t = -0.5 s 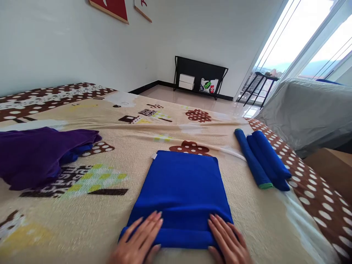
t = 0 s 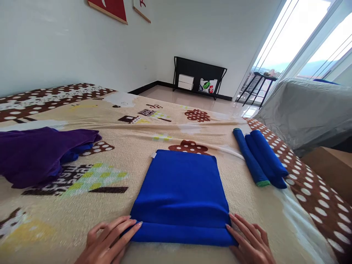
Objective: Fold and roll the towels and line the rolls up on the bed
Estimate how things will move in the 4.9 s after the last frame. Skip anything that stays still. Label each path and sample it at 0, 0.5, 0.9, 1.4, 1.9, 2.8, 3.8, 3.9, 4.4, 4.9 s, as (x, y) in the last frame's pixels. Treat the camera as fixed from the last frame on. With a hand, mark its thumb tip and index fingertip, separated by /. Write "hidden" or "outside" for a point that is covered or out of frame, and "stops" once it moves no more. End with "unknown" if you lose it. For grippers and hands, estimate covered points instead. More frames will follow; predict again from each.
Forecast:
right hand: (233, 241)/(227, 227) (232, 230)/(227, 218) (220, 228)/(219, 208) (215, 222)/(216, 205) (216, 220)/(216, 206) (228, 214)/(229, 196) (208, 233)/(197, 217) (197, 235)/(189, 218) (192, 226)/(189, 206) (220, 175)/(218, 172)

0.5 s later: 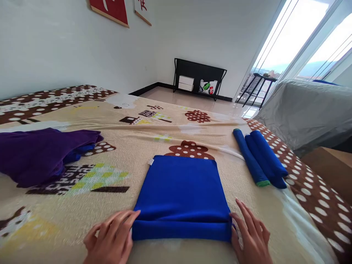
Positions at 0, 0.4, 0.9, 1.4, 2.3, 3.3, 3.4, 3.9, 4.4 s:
left hand: (133, 234)/(143, 216) (146, 229)/(151, 207) (155, 220)/(158, 199) (164, 220)/(170, 201) (154, 210)/(158, 190) (163, 230)/(176, 215) (171, 234)/(183, 217) (178, 228)/(186, 209) (148, 174)/(149, 170)
right hand: (232, 229)/(227, 218) (219, 227)/(218, 207) (214, 222)/(216, 205) (216, 219)/(216, 206) (227, 214)/(228, 196) (208, 232)/(197, 216) (197, 234)/(189, 217) (192, 225)/(189, 206) (220, 175)/(218, 172)

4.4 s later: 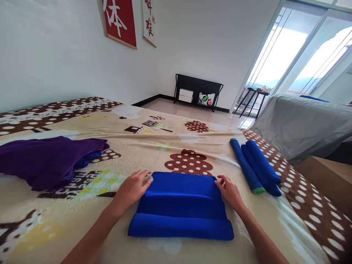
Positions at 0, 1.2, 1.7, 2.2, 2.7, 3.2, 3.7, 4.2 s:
blue towel with white tag: (182, 206) (182, 205) (183, 206) (182, 206) (182, 203) (182, 201) (181, 200) (182, 198)
left hand: (152, 180)/(152, 176) (168, 184)/(173, 171) (143, 207)/(154, 195) unknown
right hand: (218, 181)/(216, 179) (203, 185)/(200, 172) (219, 207)/(214, 195) (228, 235)/(217, 220) (210, 223)/(198, 207) (195, 226)/(194, 201) (194, 210)/(193, 194) (209, 189)/(206, 177)

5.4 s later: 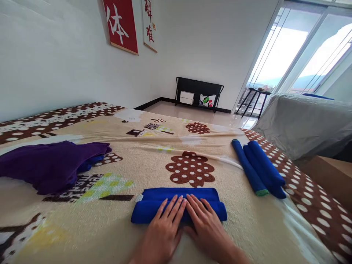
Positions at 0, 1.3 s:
blue towel with white tag: (179, 205) (180, 189)
left hand: (178, 224)/(186, 204) (160, 199)/(164, 181)
right hand: (191, 224)/(186, 201) (207, 198)/(204, 182)

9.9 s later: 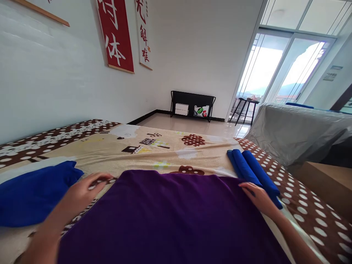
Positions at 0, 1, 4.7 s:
purple towel: (176, 220) (172, 199) (167, 209)
left hand: (118, 174)/(118, 171) (125, 163)/(123, 163) (106, 179)/(104, 173)
right hand: (245, 190)/(240, 189) (223, 171)/(225, 173) (254, 222)/(251, 212)

